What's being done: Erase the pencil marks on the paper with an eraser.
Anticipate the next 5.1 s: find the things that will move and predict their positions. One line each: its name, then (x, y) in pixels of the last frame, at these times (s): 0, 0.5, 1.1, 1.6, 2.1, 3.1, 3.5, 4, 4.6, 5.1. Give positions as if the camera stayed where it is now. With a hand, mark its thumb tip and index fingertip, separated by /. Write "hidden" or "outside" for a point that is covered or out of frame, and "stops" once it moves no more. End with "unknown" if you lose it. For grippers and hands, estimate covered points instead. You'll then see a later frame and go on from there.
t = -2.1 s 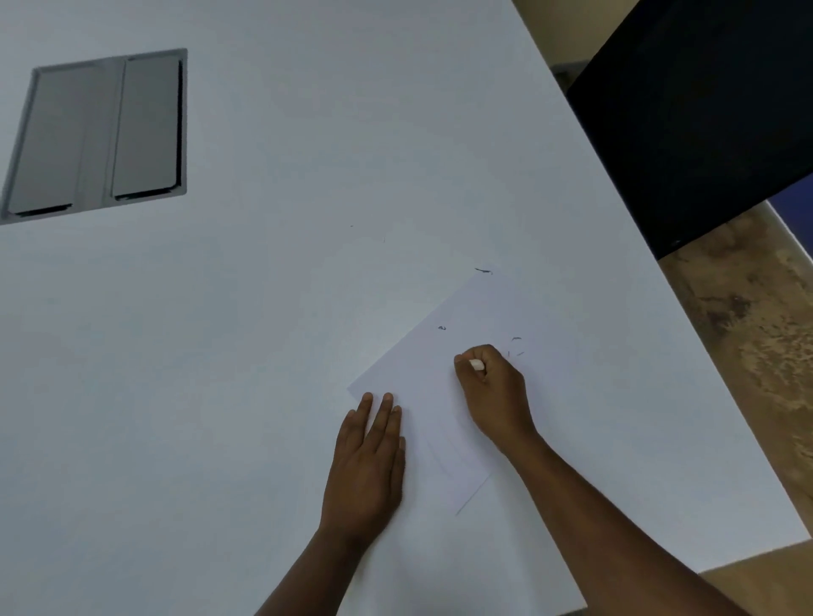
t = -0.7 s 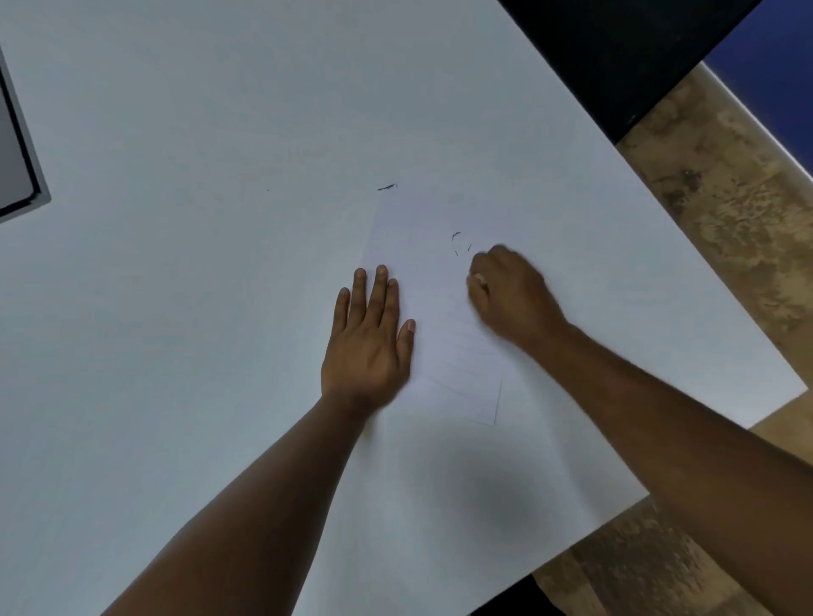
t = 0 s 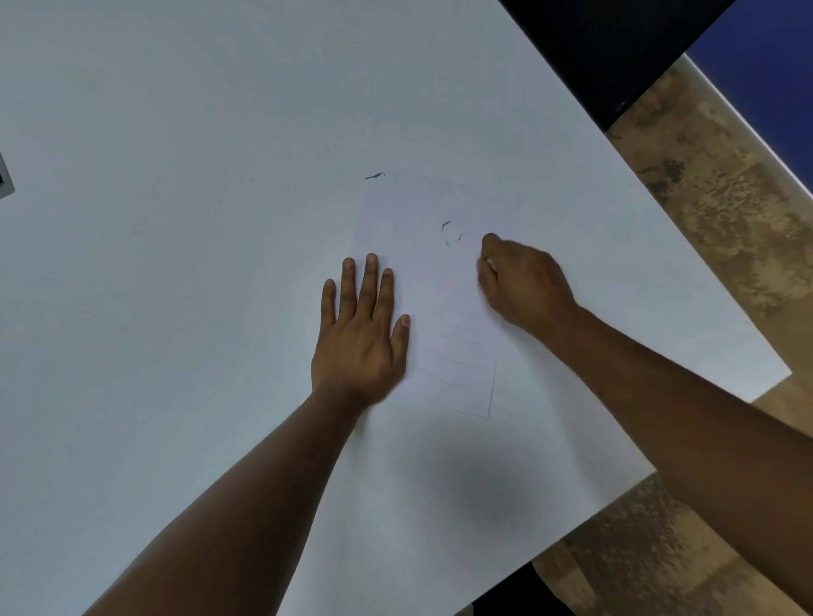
small white eraser: (484, 259) hidden hidden hidden hidden (458, 294) hidden hidden hidden hidden
right hand: (492, 260)/(495, 265) (486, 260)/(486, 262) (481, 243)/(483, 239) (462, 258)/(460, 250) (426, 336)/(425, 324) (464, 293)/(473, 301) (505, 268)/(516, 277) (491, 306)/(492, 303) (489, 313)/(488, 304) (445, 358)/(444, 357)

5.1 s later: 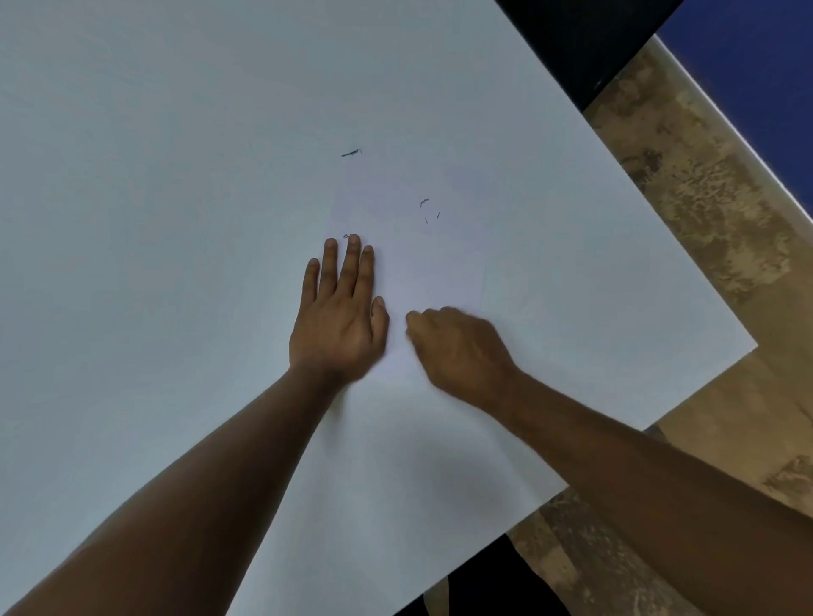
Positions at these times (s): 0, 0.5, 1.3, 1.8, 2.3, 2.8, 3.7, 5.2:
small white eraser: hidden hidden hidden (414, 315) (407, 289) (357, 333) (421, 358) (403, 369)
white sheet of paper: (405, 271) (407, 266) (408, 269) (407, 270) (391, 265) (379, 269) stops
left hand: (375, 298)/(361, 245) (375, 298)/(362, 246) (375, 299)/(362, 247) (370, 293)/(354, 243) (346, 296)/(333, 247) (324, 314)/(295, 278) stops
right hand: (424, 335)/(423, 333) (405, 322)/(408, 319) (491, 269)/(497, 275) (414, 320)/(416, 308) (407, 289)/(406, 294) (353, 332)/(357, 336) (427, 352)/(448, 353) (406, 362)/(424, 366)

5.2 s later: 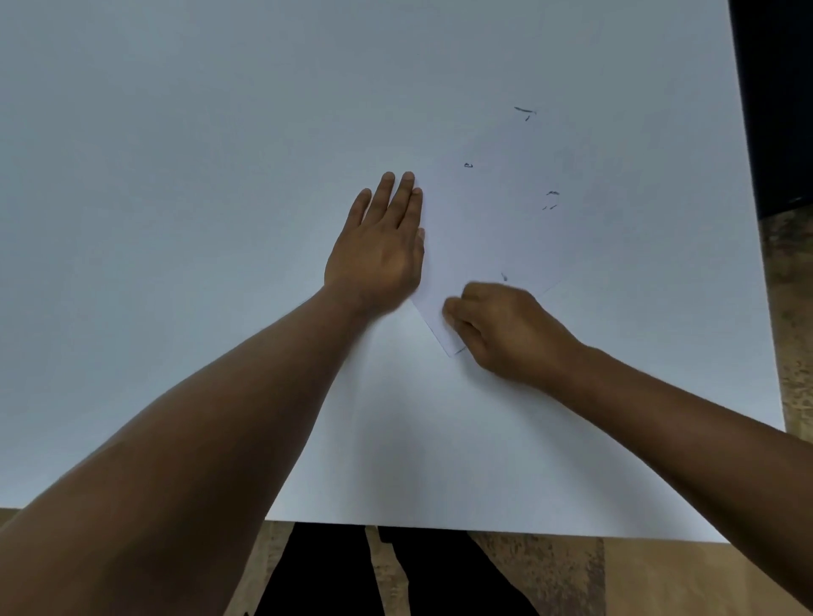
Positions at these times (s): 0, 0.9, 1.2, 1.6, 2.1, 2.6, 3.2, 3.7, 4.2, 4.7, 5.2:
small white eraser: (450, 319) (435, 275) (456, 304) (462, 319) (472, 296) (462, 288) (425, 289) (523, 252) (488, 258) (461, 272) (486, 241)
white sheet of paper: (483, 229) (469, 225) (469, 225) (470, 224) (471, 227) (470, 225) (469, 225) (458, 213) (459, 213) (459, 211) (449, 221)
left hand: (416, 229)/(411, 188) (420, 233)/(418, 190) (420, 235)/(418, 192) (420, 233)/(417, 188) (428, 240)/(427, 196) (429, 241)/(428, 196) (408, 232)/(415, 181) (437, 246)/(438, 197) (443, 250)/(432, 194) (442, 249)/(434, 195) (444, 269)/(427, 203)
right hand: (459, 313)/(469, 329) (443, 277)/(444, 278) (466, 306)/(457, 306) (480, 320)/(463, 315) (491, 295)/(479, 288) (484, 292)/(467, 283) (436, 292)/(433, 291) (523, 254)/(518, 246) (498, 261)/(495, 267) (471, 268)/(473, 277) (491, 243)/(485, 236)

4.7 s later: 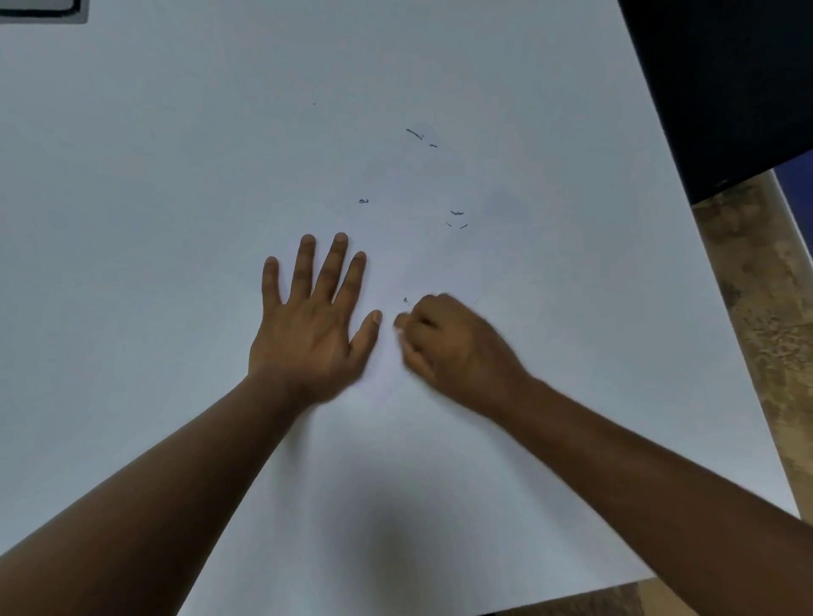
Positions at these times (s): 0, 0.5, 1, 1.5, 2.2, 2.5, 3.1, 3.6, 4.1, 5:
small white eraser: (399, 330) (419, 292) (442, 307) (474, 272) (516, 274) (356, 321) (357, 316) (389, 296) (503, 253) (412, 326)
white sheet of paper: (385, 264) (376, 277) (380, 297) (367, 304) stops
left hand: (373, 310)/(356, 251) (380, 331)/(350, 262) (367, 336)/(348, 278) (346, 331)/(324, 279) stops
right hand: (408, 326)/(414, 332) (423, 293)/(418, 286) (442, 309)/(433, 307) (484, 276)/(481, 283) (524, 274)/(524, 276) (361, 323)/(367, 326) (359, 314)/(365, 321) (380, 293)/(391, 300) (502, 245)/(512, 281) (417, 326)/(410, 318)

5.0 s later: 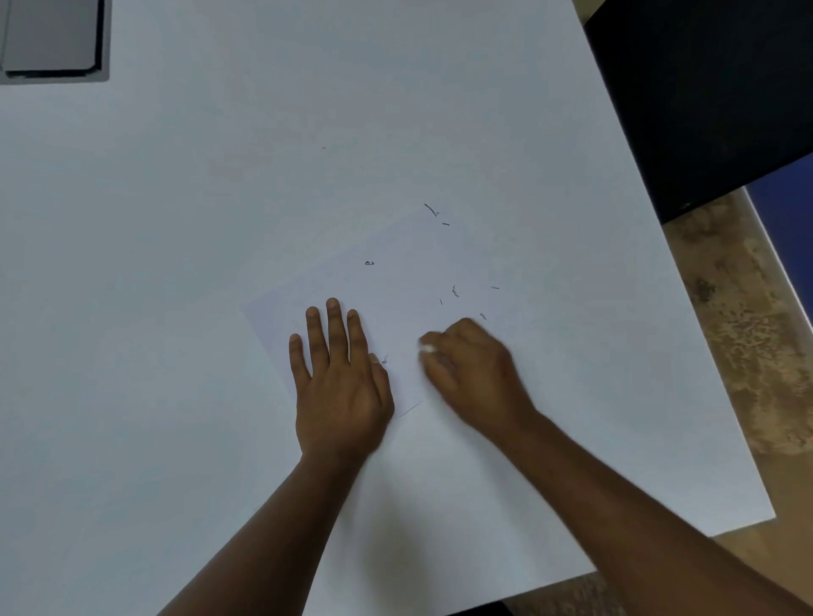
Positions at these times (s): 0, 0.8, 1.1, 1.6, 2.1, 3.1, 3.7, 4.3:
small white eraser: (427, 348) (493, 328) (448, 326) (357, 335) (322, 320) (314, 266) (330, 259) (298, 341)
left hand: (368, 357)/(345, 312) (364, 353)/(343, 312) (338, 344)/(327, 302) (316, 339)/(289, 298) (317, 340)/(290, 300) (324, 341)/(273, 302) (326, 342)/(278, 302) (323, 436)/(308, 384)
right hand: (432, 348)/(424, 341) (484, 328)/(474, 333) (447, 325)/(443, 314) (360, 328)/(372, 338) (325, 322)/(323, 314) (315, 265)/(320, 268) (334, 259)/(341, 265) (295, 343)/(297, 340)

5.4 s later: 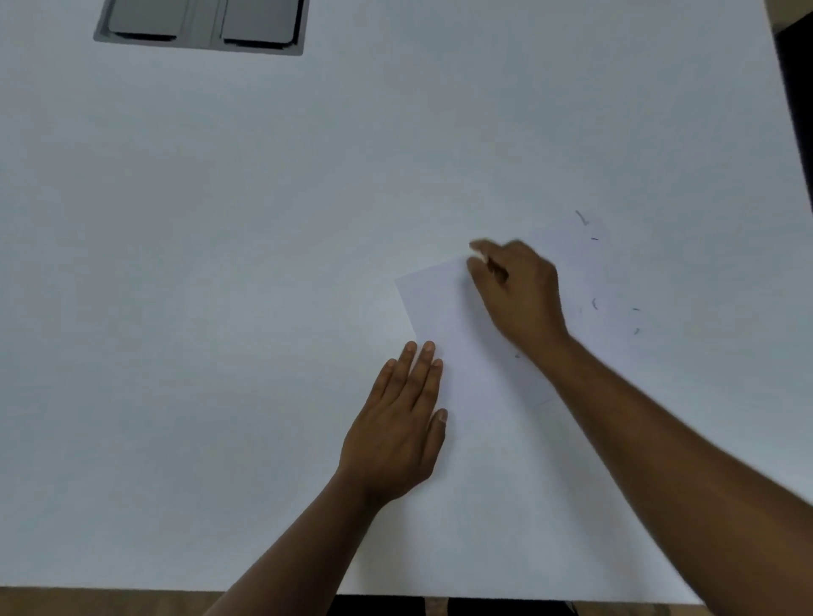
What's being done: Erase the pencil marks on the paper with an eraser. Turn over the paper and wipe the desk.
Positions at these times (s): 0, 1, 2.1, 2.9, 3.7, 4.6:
small white eraser: (481, 257) (556, 259) (666, 354) (588, 203) (598, 207) (598, 207)
white sheet of paper: (521, 324) (523, 328) (540, 373) (527, 369) (539, 337) (531, 334)
left hand: (438, 407)/(433, 358) (468, 299)/(447, 256) (510, 387)/(434, 353) (481, 407)/(436, 390) (492, 379)/(449, 376) (583, 303)/(571, 253)
right hand: (476, 258)/(472, 245) (562, 264)/(559, 268) (645, 340)/(648, 348) (583, 204)/(585, 204) (566, 402)/(589, 364) (554, 411)/(585, 369)

